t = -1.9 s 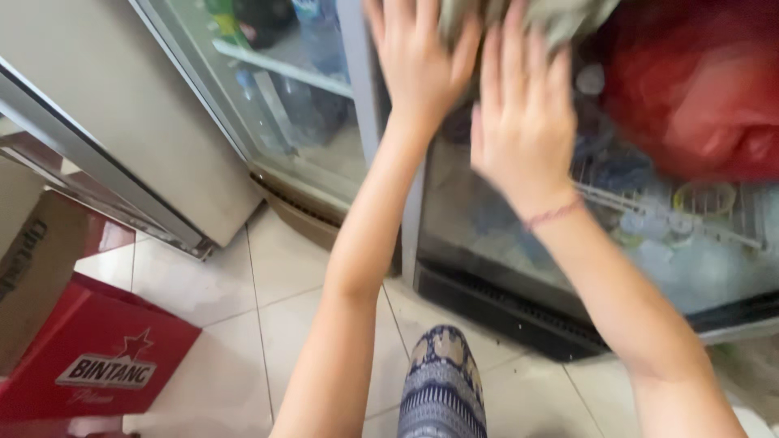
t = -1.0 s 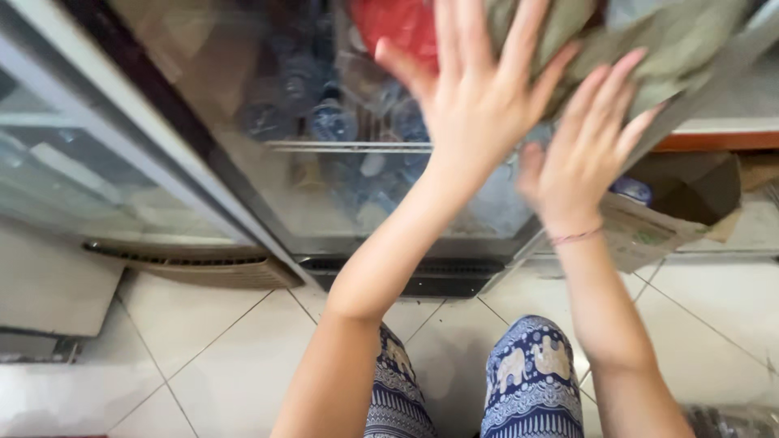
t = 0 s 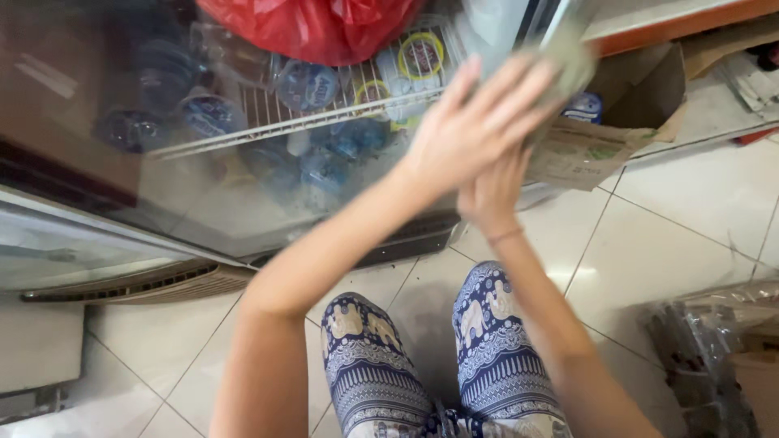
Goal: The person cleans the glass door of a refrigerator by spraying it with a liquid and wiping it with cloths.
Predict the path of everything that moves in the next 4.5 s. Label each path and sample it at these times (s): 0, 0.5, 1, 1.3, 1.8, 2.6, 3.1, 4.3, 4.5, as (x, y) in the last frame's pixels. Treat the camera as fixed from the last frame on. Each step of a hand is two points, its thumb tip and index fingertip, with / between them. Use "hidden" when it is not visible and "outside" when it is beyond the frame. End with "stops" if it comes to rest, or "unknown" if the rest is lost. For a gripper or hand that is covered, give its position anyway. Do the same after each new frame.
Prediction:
olive green cloth: (554, 71) (510, 201) (714, 298) outside hidden hidden hidden outside outside
left hand: (512, 129)/(545, 90) (500, 231)/(530, 203) (716, 327)/(707, 285) outside unknown
right hand: (460, 169)/(487, 123) (496, 235)/(502, 208) (753, 301)/(717, 272) outside outside unknown

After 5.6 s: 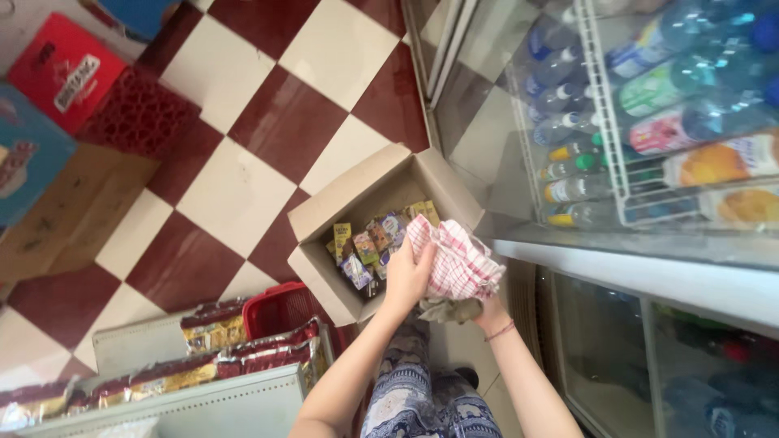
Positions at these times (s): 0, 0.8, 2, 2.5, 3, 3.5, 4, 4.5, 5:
olive green cloth: (450, 310) outside outside outside outside outside outside outside outside
red and white checked cloth: (455, 259) outside hidden hidden hidden hidden outside outside outside
left hand: (433, 247)/(426, 229) outside unknown
right hand: (476, 263)/(456, 250) outside outside outside outside outside outside outside outside

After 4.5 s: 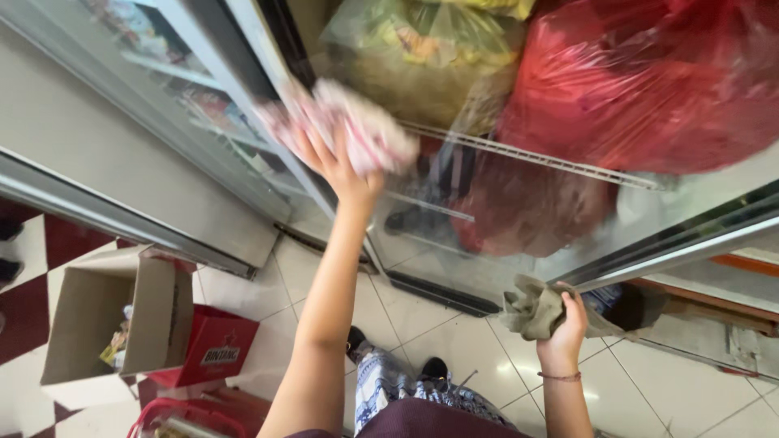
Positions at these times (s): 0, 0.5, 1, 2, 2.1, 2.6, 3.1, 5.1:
olive green cloth: (533, 307) (531, 313) (553, 355) (533, 388) (516, 375) (466, 338) (476, 330) (499, 359)
red and white checked cloth: (344, 128) (484, 164) (680, 177) (514, 271) (517, 244) (417, 246) (368, 212) (516, 283)
left hand: (378, 153)/(341, 121) (485, 195)/(504, 172) (706, 192)/(750, 165) (534, 276)/(568, 272) (527, 264)/(560, 252) (434, 256)/(443, 246) (389, 211)/(373, 186) (506, 290)/(521, 291)
right hand: (569, 297)/(562, 287) (563, 301)/(557, 292) (587, 346)/(582, 336) (563, 387)/(562, 379) (543, 376)/(542, 368) (485, 329)/(482, 324) (490, 323)/(490, 319) (514, 356)/(513, 352)

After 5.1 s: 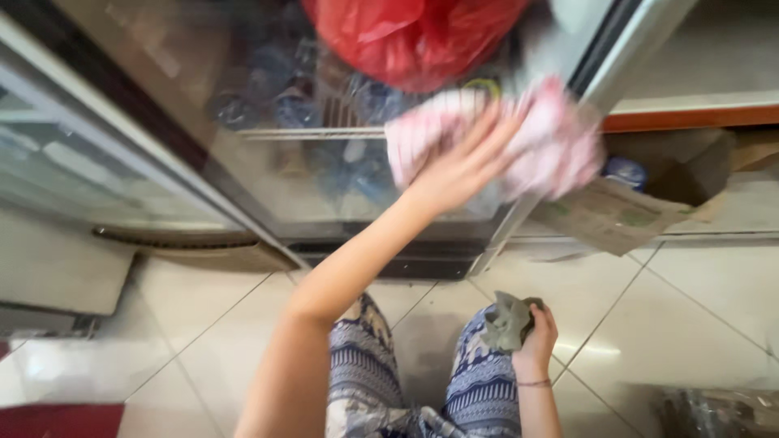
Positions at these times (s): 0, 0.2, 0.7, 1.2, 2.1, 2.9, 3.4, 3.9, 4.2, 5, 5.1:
olive green cloth: (509, 321) (486, 320) (477, 326) (434, 300) (162, 160) hidden hidden hidden hidden hidden hidden
red and white checked cloth: (499, 140) (504, 178) (362, 173) (203, 134) (280, 96) hidden hidden hidden hidden hidden hidden
glass refrigerator door: (365, 122) (365, 122) (365, 122) (365, 122) (365, 122) (365, 122) outside outside outside hidden outside
left hand: (485, 167)/(516, 148) (490, 192)/(522, 171) (372, 180)/(345, 162) (234, 135)/(179, 134) unknown
right hand: (532, 306)/(528, 301) (512, 302)/(507, 297) (500, 306)/(495, 301) (450, 279)/(445, 272) (277, 97)/(221, 131) unknown

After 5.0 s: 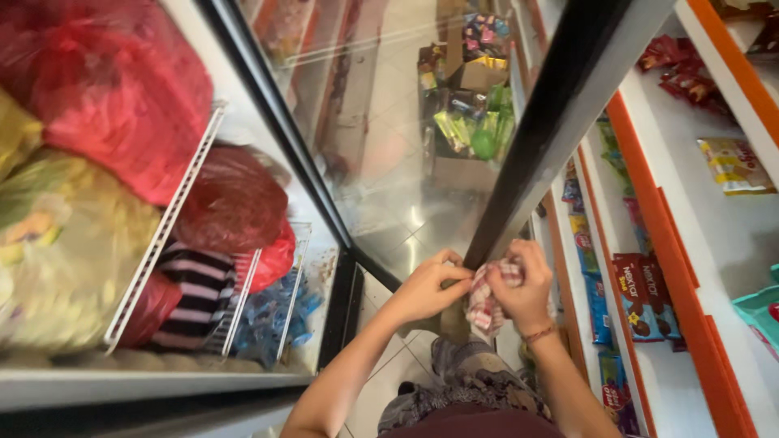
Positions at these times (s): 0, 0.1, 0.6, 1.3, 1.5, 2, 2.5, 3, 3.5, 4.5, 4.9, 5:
olive green cloth: (441, 316) (446, 309) outside outside outside outside outside outside (390, 19) (441, 75) (458, 93) (461, 31)
red and white checked cloth: (491, 296) (502, 279) (519, 169) (510, 79) (505, 71) (498, 75) (497, 75) (501, 86) (500, 84) (506, 100) (499, 107) (499, 103)
glass refrigerator door: (420, 134) (414, 129) (403, 76) (355, 30) (359, 24) (366, 27) (371, 30) (385, 42) (402, 63) (367, 108) (344, 93) (349, 85)
left hand: (468, 287)/(472, 278) (476, 272)/(477, 261) outside outside outside outside outside outside (412, 41)/(407, 24) (406, 37)/(396, 21) (441, 107)/(453, 94) (450, 63)/(459, 46)
right hand: (493, 263)/(509, 250) (502, 249)/(518, 237) (516, 150)/(558, 124) (506, 57)/(524, 45) (504, 49)/(520, 36) (502, 49)/(518, 34) (501, 49)/(516, 34) (503, 56)/(516, 45) (503, 53)/(514, 36) (504, 83)/(520, 43) (500, 90)/(514, 52) (497, 90)/(514, 52)

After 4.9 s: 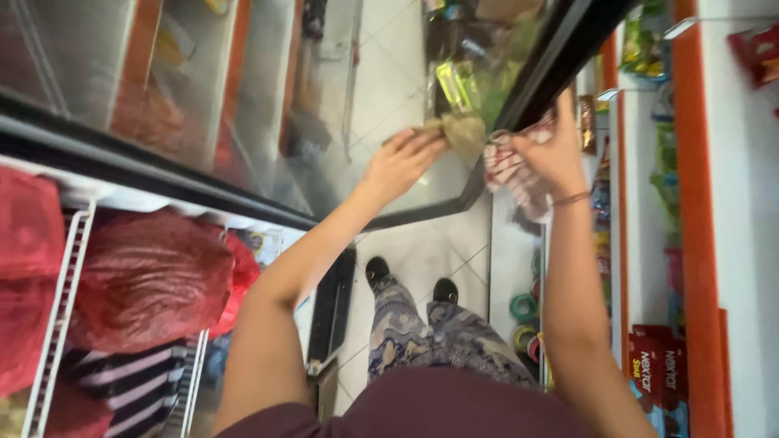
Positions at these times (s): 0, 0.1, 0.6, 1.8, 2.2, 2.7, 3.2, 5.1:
olive green cloth: (453, 134) (459, 52) (482, 140) (344, 137) (295, 80) (240, 170) (265, 191) (365, 179)
red and white checked cloth: (514, 167) (513, 161) (513, 176) (493, 162) (493, 165) (495, 164) (494, 167) (468, 196)
glass refrigerator door: (292, 97) (299, 86) (309, 71) (380, 102) (384, 113) (383, 99) (375, 102) (382, 154)
left hand: (425, 155)/(445, 137) (438, 106)/(453, 81) (453, 163)/(473, 146) (374, 149)/(370, 132) (341, 94)/(311, 74) (301, 162)/(262, 152) (295, 197)/(289, 184) (369, 173)/(365, 164)
right hand: (518, 135)/(550, 76) (513, 136)/(550, 78) (515, 152)/(558, 93) (501, 150)/(557, 106) (506, 147)/(560, 104) (508, 146)/(564, 107) (507, 142)/(562, 110) (467, 180)/(479, 159)

